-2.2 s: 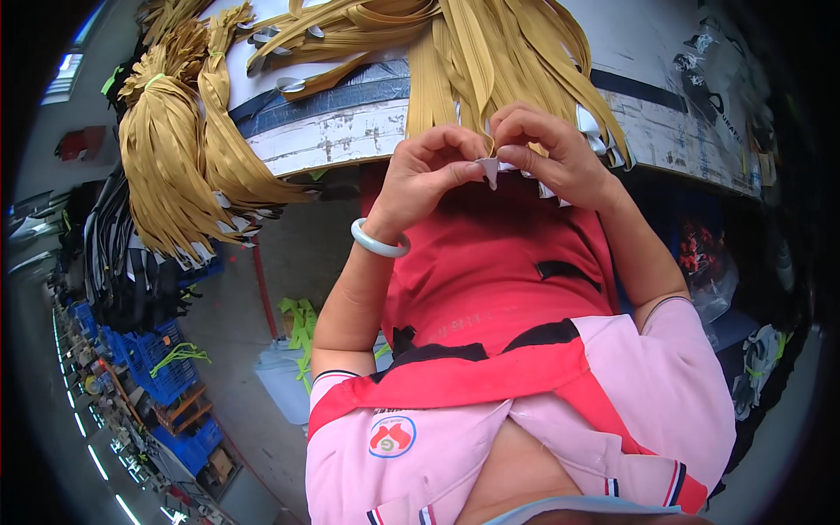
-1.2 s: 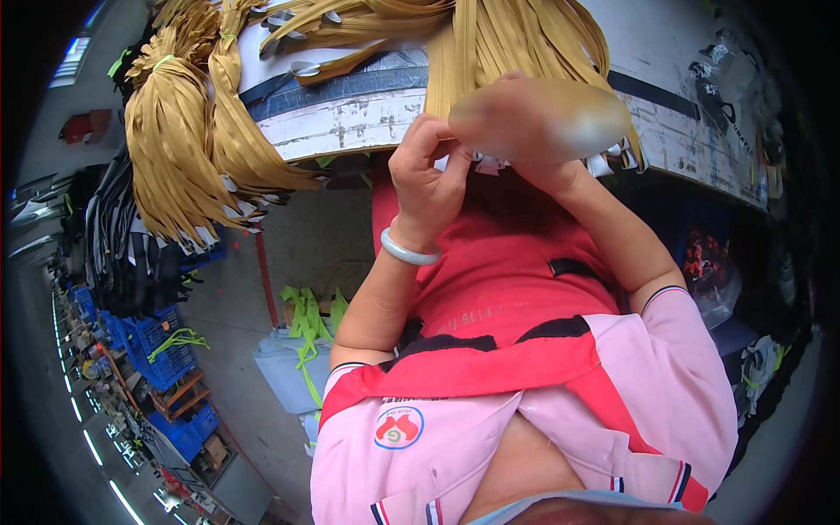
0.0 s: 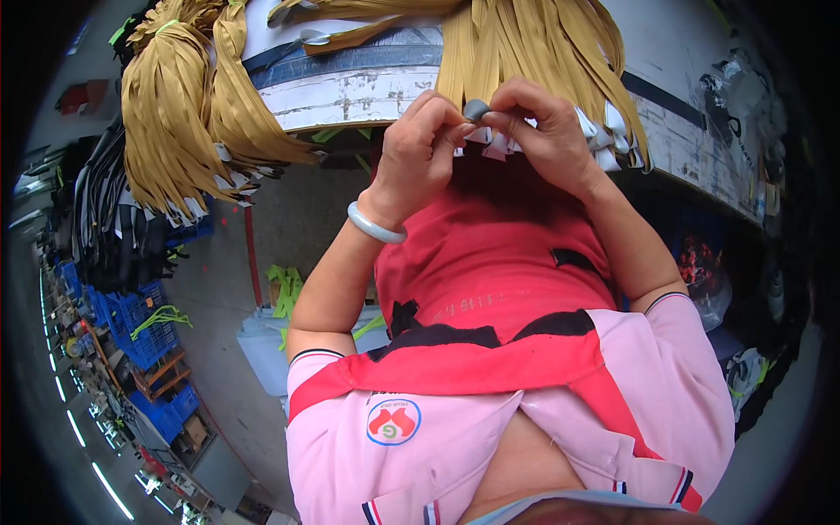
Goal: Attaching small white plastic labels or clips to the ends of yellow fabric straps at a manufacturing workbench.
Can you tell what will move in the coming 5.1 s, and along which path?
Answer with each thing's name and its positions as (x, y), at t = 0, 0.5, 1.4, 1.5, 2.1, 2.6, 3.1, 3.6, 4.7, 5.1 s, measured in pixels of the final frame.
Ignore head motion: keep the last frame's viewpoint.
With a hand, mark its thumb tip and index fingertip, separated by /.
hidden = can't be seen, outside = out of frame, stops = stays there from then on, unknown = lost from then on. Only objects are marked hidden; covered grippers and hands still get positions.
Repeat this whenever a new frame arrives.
yellow strap with gray-white tip: hidden hidden hidden hidden (483, 89) (469, 105) (473, 96) (481, 74) (478, 50) (486, 56)
left hand: (458, 124)/(455, 126) (477, 139)/(468, 134) (471, 98)/(478, 90) (500, 70)/(508, 58) (463, 110)/(474, 90) (458, 122)/(457, 115) (438, 106)/(437, 92) (473, 120)/(463, 117) (476, 75)/(476, 71) (488, 89)/(486, 77)
right hand: (490, 113)/(494, 112) (488, 106)/(485, 119) (511, 125)/(511, 115) (507, 129)/(509, 120) (508, 101)/(497, 82) (513, 138)/(517, 129) (480, 118)/(481, 109) (488, 106)/(480, 89) (489, 65)/(492, 70) (498, 75)/(501, 73)

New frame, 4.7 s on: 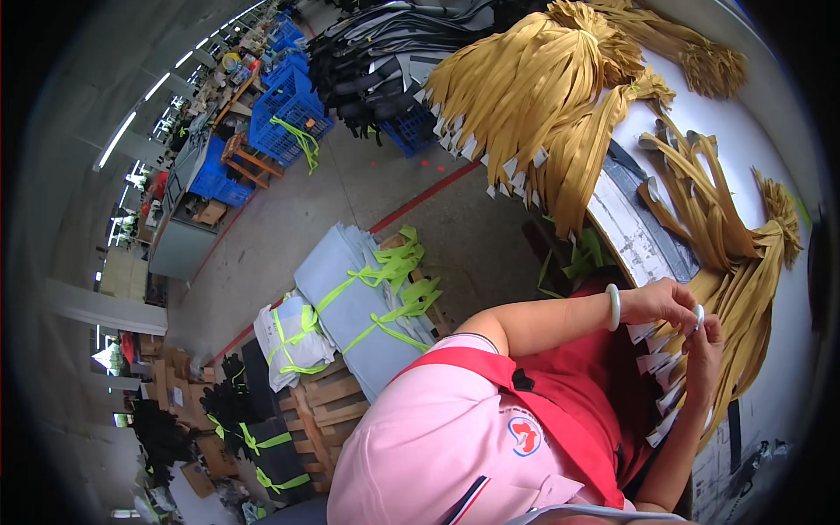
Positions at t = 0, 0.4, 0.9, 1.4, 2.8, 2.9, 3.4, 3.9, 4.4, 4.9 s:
left hand: (692, 321)/(693, 318) (689, 334)/(693, 326) (687, 325)/(685, 319) (679, 318)/(688, 303) (648, 314)/(653, 314) (646, 314)/(652, 314) (669, 332)/(674, 328) (677, 318)/(682, 311) (680, 295)/(680, 293) (682, 304)/(693, 301)
right hand: (699, 321)/(696, 324) (699, 332)/(699, 332) (695, 322)/(698, 329) (691, 319)/(692, 323) (656, 342)/(660, 334) (651, 344)/(654, 339) (678, 339)/(679, 334) (690, 326)/(688, 322) (692, 297)/(697, 298) (687, 319)/(687, 313)

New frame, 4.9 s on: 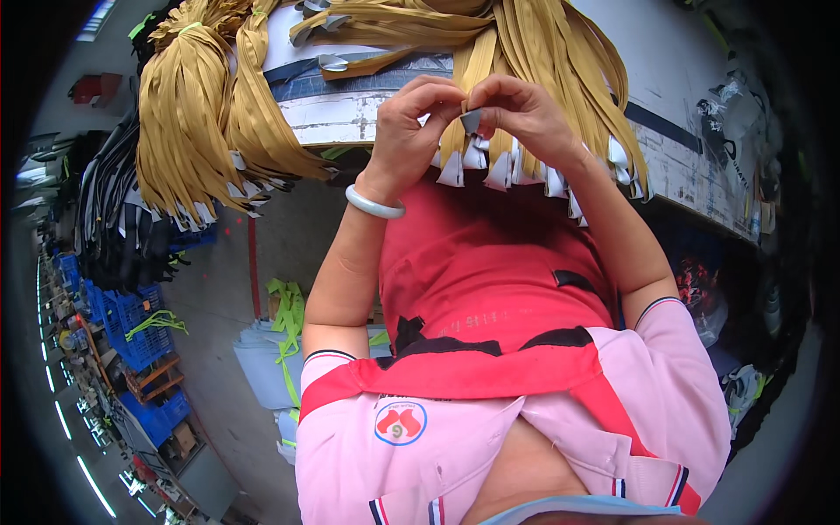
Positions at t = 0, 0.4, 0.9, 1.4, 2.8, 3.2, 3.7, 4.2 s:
yellow strap with gray-white tip: (474, 85) (477, 81) (483, 86) (388, 78) stops
yellow strap with gray-white tip: hidden hidden hidden hidden (457, 90) (457, 93) (461, 102) (473, 112)
left hand: (455, 108)/(462, 93) (459, 117)/(464, 108) (462, 122)/(460, 122) (316, 114)/(318, 105) (446, 130)/(442, 116) (439, 124)/(434, 121) (440, 131)/(443, 125) (432, 130)/(430, 131)
right hand: (477, 113)/(471, 108) (482, 96)/(478, 95) (492, 97)/(498, 104) (506, 108)/(510, 117) (459, 119)/(458, 123) (451, 124)/(462, 119) (464, 123)/(459, 121) (485, 121)/(490, 129)

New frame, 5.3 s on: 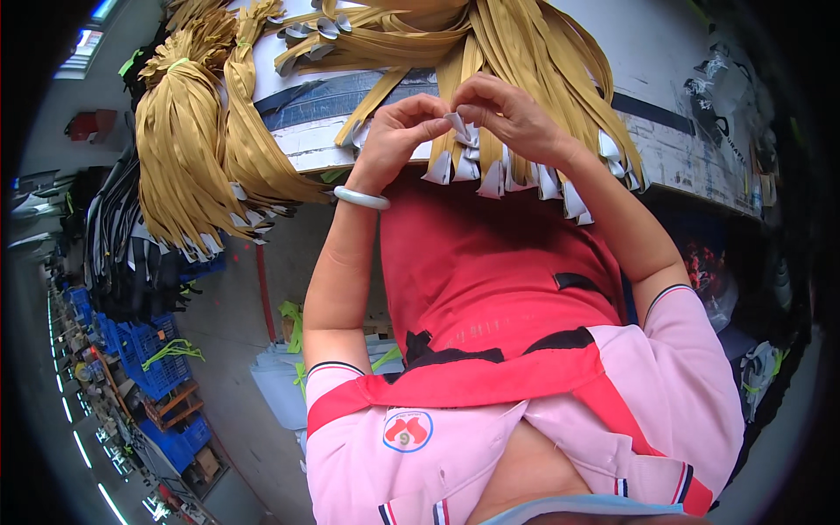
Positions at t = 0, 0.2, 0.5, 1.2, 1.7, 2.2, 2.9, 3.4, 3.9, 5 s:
yellow strap with gray-white tip: (462, 89) (463, 82) (466, 84) (466, 70) (459, 89) hidden hidden hidden hidden hidden
yellow strap with gray-white tip: hidden hidden hidden hidden hidden (446, 119) (446, 126) (447, 106) (448, 102) (456, 100)
left hand: (448, 124)/(450, 118) (446, 111)/(448, 105) (447, 112)/(447, 107) (452, 113)/(451, 101) (448, 131)/(448, 128) (309, 132)/(312, 127) (433, 174)/(432, 168) (441, 149)/(440, 138) (444, 143)/(439, 134) (452, 150)/(451, 150)
right hand: (462, 111)/(457, 108) (465, 108)/(462, 104) (461, 123)/(460, 117) (466, 99)/(474, 96) (460, 116)/(465, 118) (497, 102)/(501, 111) (441, 167)/(442, 157) (446, 141)/(454, 142) (452, 140)/(455, 136) (455, 135)/(461, 134)

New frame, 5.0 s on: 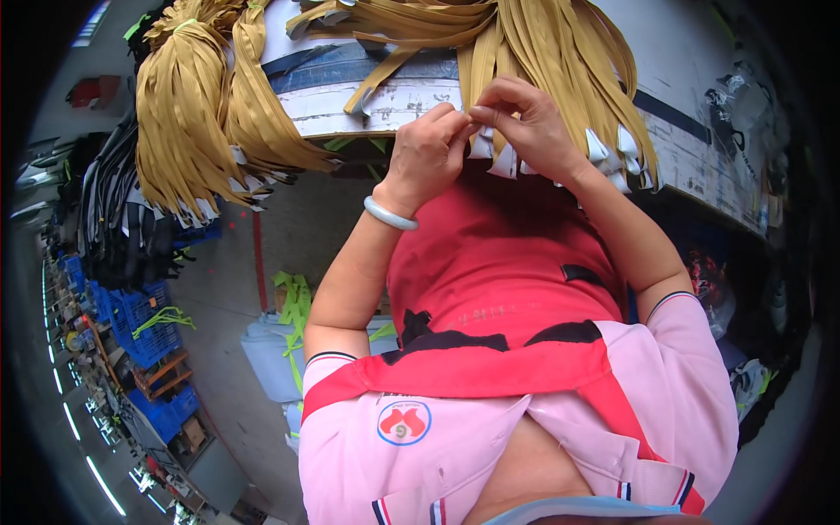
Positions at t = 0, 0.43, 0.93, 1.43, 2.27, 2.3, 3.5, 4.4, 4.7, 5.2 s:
yellow strap with gray-white tip: (386, 70) (386, 70) (386, 70) (386, 70) (386, 70) (386, 70) (386, 70) (396, 69) (386, 32) hidden
yellow strap with gray-white tip: hidden hidden (473, 80) (455, 83) (462, 69) (462, 68) (463, 71) (389, 59) (386, 25) hidden
left hand: (471, 127)/(470, 127) (448, 115)/(448, 118) (478, 168)/(474, 156) (441, 148)/(440, 143) (443, 115)/(446, 108) (443, 113)/(446, 105) (446, 122)/(448, 110) (412, 103)/(390, 55) (385, 35)/(370, 3) (461, 133)/(458, 120)
right hand: (475, 111)/(481, 111) (490, 87)/(494, 95) (471, 137)/(464, 125) (453, 143)/(448, 133) (456, 128)/(459, 120) (457, 127)/(459, 120) (474, 89)/(469, 94) (495, 116)/(506, 120) (510, 119)/(521, 123) (548, 112)/(551, 113)

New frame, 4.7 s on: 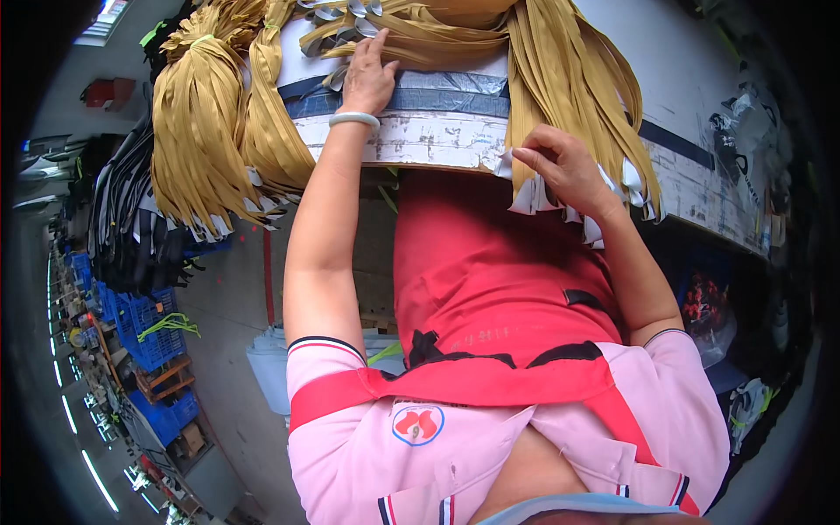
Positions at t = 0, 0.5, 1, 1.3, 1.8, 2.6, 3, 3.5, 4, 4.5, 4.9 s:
yellow strap with gray-white tip: hidden (527, 151) (521, 151) (518, 146) (513, 111) (511, 113) (504, 119) (497, 117) (490, 109) hidden hidden
left hand: (399, 63)/(385, 30) (471, 165)/(468, 153) (512, 208)/(507, 201) (496, 190)/(495, 185) (485, 162)/(485, 137) (493, 160)/(489, 151) (474, 152)/(465, 139) (480, 163)/(479, 162) (450, 162)/(450, 163) (346, 138)/(346, 128) (533, 205)/(545, 193)
right hand: (518, 154)/(528, 157) (554, 146)/(557, 147) (524, 185)/(525, 176) (510, 188)/(508, 178) (505, 153)/(504, 153) (506, 154)/(510, 155) (488, 141)/(491, 136) (496, 146)/(502, 149) (526, 128)/(526, 137) (564, 122)/(563, 137) (567, 140)/(571, 144)

